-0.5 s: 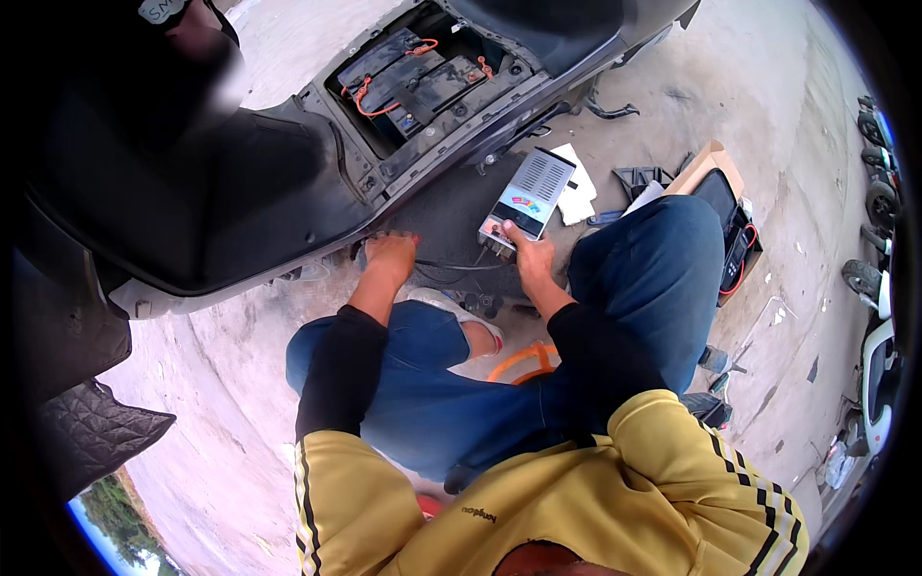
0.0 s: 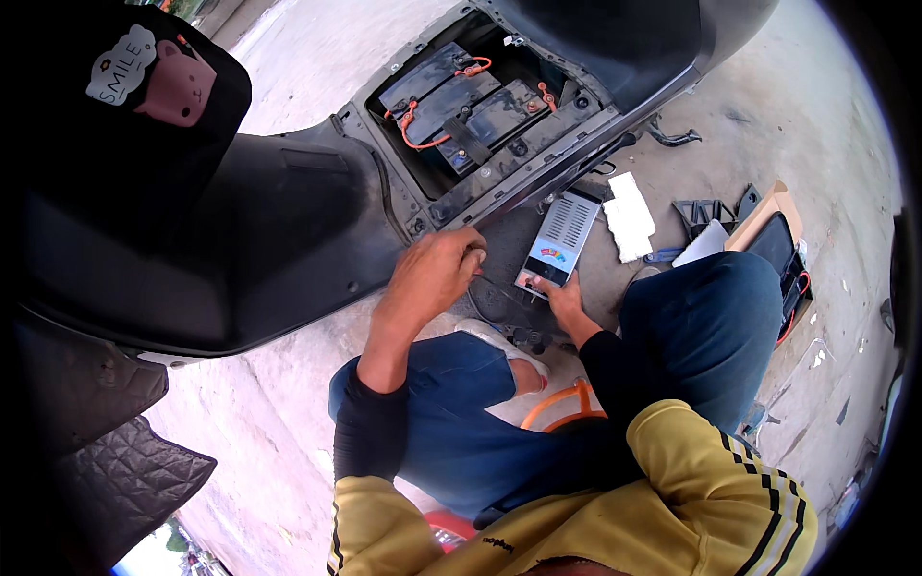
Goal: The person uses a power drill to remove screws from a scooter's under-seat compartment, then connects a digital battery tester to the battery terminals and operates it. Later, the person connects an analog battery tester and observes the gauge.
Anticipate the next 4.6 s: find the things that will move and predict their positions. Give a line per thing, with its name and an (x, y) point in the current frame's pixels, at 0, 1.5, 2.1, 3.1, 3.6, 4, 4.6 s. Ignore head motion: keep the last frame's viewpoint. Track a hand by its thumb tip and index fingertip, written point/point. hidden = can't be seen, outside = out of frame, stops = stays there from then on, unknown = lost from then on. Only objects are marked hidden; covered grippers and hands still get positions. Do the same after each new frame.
left hand: (479, 255)/(478, 244) (458, 160)/(450, 154) (455, 155)/(442, 155) (433, 159)/(420, 147) (442, 159)/(427, 154) (458, 166)/(449, 155) (461, 165)/(457, 153)
right hand: (535, 279)/(558, 268) (549, 115)/(553, 105) (521, 111)/(515, 108) (489, 115)/(494, 110) (503, 119)/(506, 113) (523, 114)/(514, 107) (526, 112)/(519, 107)

